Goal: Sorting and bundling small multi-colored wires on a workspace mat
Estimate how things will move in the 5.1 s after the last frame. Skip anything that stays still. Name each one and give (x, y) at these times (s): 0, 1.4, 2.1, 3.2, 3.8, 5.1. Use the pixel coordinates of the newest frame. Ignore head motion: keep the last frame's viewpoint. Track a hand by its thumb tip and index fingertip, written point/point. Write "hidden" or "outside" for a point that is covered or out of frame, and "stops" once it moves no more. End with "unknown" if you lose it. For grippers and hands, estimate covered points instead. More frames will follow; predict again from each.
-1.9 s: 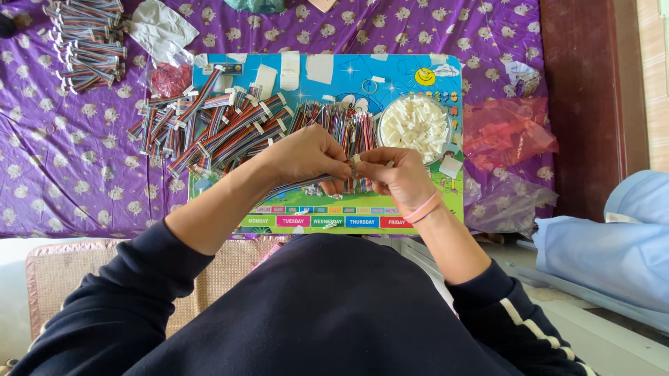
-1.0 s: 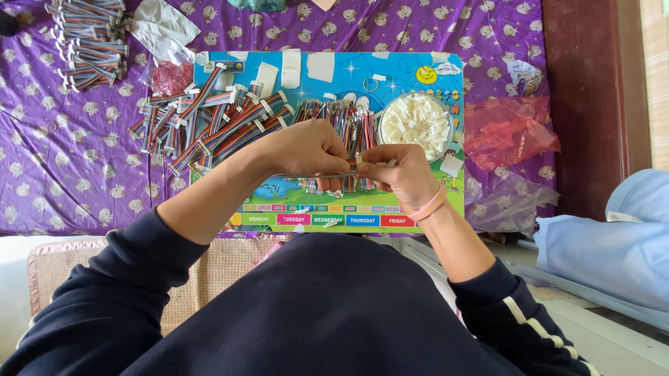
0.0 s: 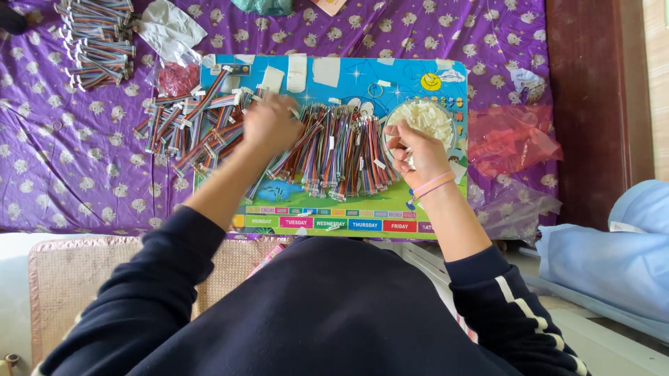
multicolored ribbon cable: hidden (351, 116) (348, 159) (347, 166) (342, 165) (337, 175)
left hand: (305, 124)/(289, 116) (366, 124)/(369, 138) (382, 129)/(381, 135) (381, 138)/(377, 143) (375, 134)/(369, 138) (376, 155)/(378, 160)
right hand: (398, 122)/(386, 128) (359, 167)/(363, 176) (381, 110)/(382, 132) (380, 112)/(385, 130) (383, 105)/(387, 139) (384, 139)/(377, 131)

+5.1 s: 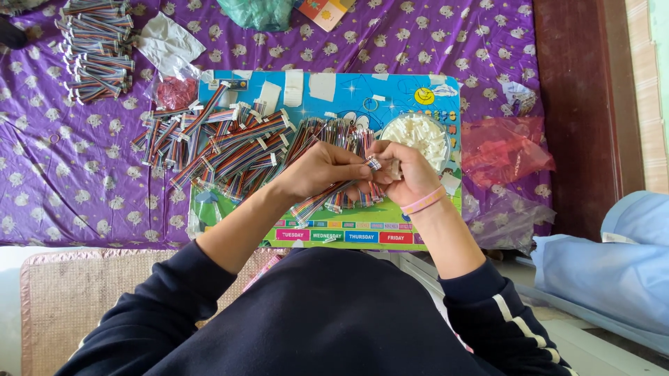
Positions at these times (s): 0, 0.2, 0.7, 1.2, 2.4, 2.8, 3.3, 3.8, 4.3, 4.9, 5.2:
multicolored ribbon cable: (332, 191) (330, 188) (321, 190) (307, 187) (302, 185) (303, 191) (305, 195) (306, 189) (316, 168) stops
small white plastic connector: hidden hidden hidden (364, 173) (362, 177) (360, 178) (359, 175) (362, 177) (371, 160) stops
left hand: (370, 172)/(372, 176) (367, 168)/(370, 174) (363, 177)/(366, 182) (354, 187)/(357, 190) (353, 187)/(354, 190) (351, 191)/(353, 193) (357, 184)/(359, 194) (349, 180)/(357, 191) (363, 162)/(363, 177) (358, 154)/(356, 170) (356, 153)/(350, 165)
right hand: (378, 155)/(371, 147) (372, 164)/(362, 150) (372, 165)/(364, 155) (371, 178)/(363, 167) (371, 180)/(362, 169) (365, 181)/(360, 173) (359, 180)/(361, 173) (357, 183)/(361, 176) (373, 163)/(374, 159) (367, 157)/(369, 154) (369, 163)/(371, 158)

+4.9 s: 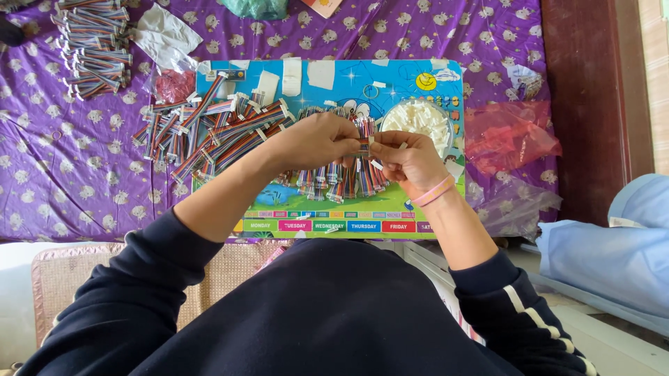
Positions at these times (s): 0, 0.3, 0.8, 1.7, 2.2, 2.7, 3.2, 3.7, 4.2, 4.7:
multicolored ribbon cable: (314, 151) (313, 153) (306, 159) (267, 132) stops
multicolored ribbon cable: hidden hidden hidden (351, 139) (350, 114) (341, 124) (348, 159) (346, 183) (342, 185) (339, 186)
small white plastic connector: (370, 144) (369, 149) (355, 151) hidden hidden hidden hidden hidden hidden hidden
left hand: (357, 143)/(356, 160) (355, 142)/(350, 154) (347, 150)/(345, 164) (353, 159)/(342, 169) (365, 156)/(371, 160) (338, 96)/(349, 98) (369, 111)/(373, 118) (377, 149)/(375, 153) (374, 153)/(373, 157) (374, 153)/(373, 158)
right hand: (367, 146)/(369, 143) (369, 152)/(370, 148) (353, 150)/(355, 148) (349, 150)/(343, 171) (361, 163)/(357, 165) (355, 169)/(356, 175) (384, 135)/(377, 150) (380, 123)/(387, 158) (376, 125)/(378, 148) (372, 126)/(380, 153)

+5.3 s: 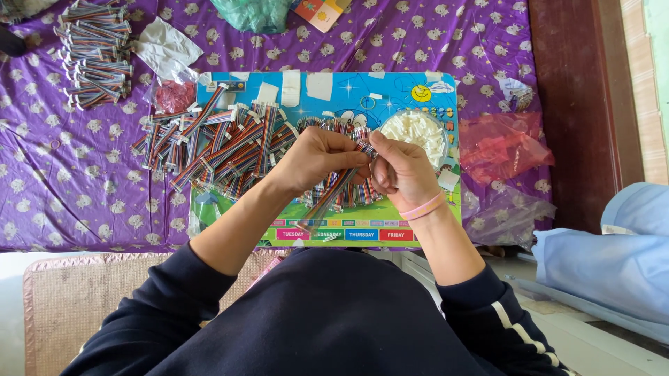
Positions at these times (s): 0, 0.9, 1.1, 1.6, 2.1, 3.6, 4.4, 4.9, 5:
multicolored ribbon cable: (336, 189) (331, 187) (332, 188) (325, 186) (324, 188) (311, 179) stops
left hand: (366, 158)/(365, 165) (368, 159)/(366, 166) (372, 160)/(373, 164) (360, 165)/(363, 169) (362, 172)/(367, 176) (354, 175)/(357, 179) (352, 181)/(353, 183) stops
right hand: (373, 134)/(376, 170) (371, 134)/(372, 169) (369, 133)/(366, 151) (376, 156)/(364, 146) (374, 166)/(364, 152) (374, 171)/(366, 164) (372, 171)/(364, 163) (368, 170)/(360, 157) (368, 172)/(360, 158)

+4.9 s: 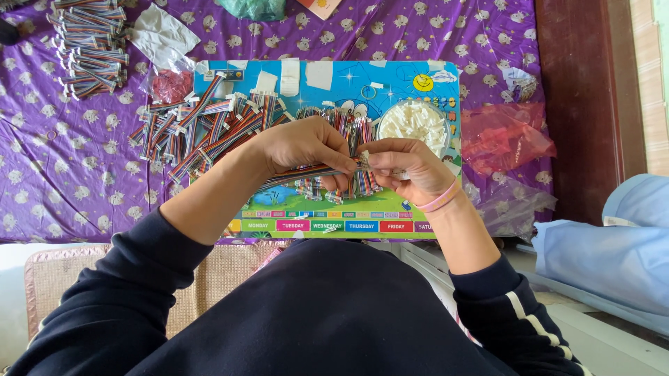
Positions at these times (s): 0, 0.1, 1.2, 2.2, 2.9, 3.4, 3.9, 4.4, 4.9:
multicolored ribbon cable: (307, 171) (307, 172) (302, 176) (308, 167) (307, 170) (312, 161) (261, 134) (273, 134) (273, 134)
left hand: (354, 172)/(353, 174) (354, 172)/(353, 174) (350, 170)/(354, 173) (347, 162)/(351, 175) (351, 165)/(357, 175) (357, 157)/(347, 172) (273, 115)/(263, 99) (340, 174)/(324, 170) (355, 158)/(352, 158)
right hand: (369, 161)/(361, 148) (369, 163)/(361, 149) (360, 161)/(359, 154) (365, 158)/(364, 155) (358, 164)/(359, 160) (362, 152)/(363, 148) (407, 132)/(398, 131) (370, 166)/(362, 167) (354, 167)/(348, 168)

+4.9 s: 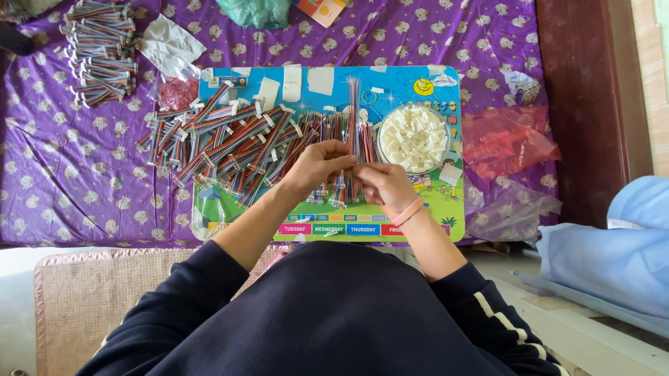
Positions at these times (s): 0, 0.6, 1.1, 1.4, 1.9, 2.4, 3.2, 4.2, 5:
multicolored ribbon cable: (354, 127) (349, 123) (340, 129) (346, 173) (342, 179) (340, 180) (331, 187) (315, 175) (312, 175)
left hand: (355, 159)/(353, 160) (365, 135)/(368, 145) (332, 76)/(343, 81) (377, 139)/(378, 146) (376, 143)/(374, 149) (374, 146)/(372, 154) (368, 167)/(373, 171) (358, 170)/(359, 174) (354, 175)/(355, 179)
right hand: (354, 169)/(349, 170) (361, 172)/(364, 179) (352, 183)/(351, 188) (377, 117)/(378, 140) (379, 122)/(379, 141) (377, 125)/(373, 141) (382, 164)/(373, 146) (379, 162)/(370, 158) (375, 167)/(367, 159)

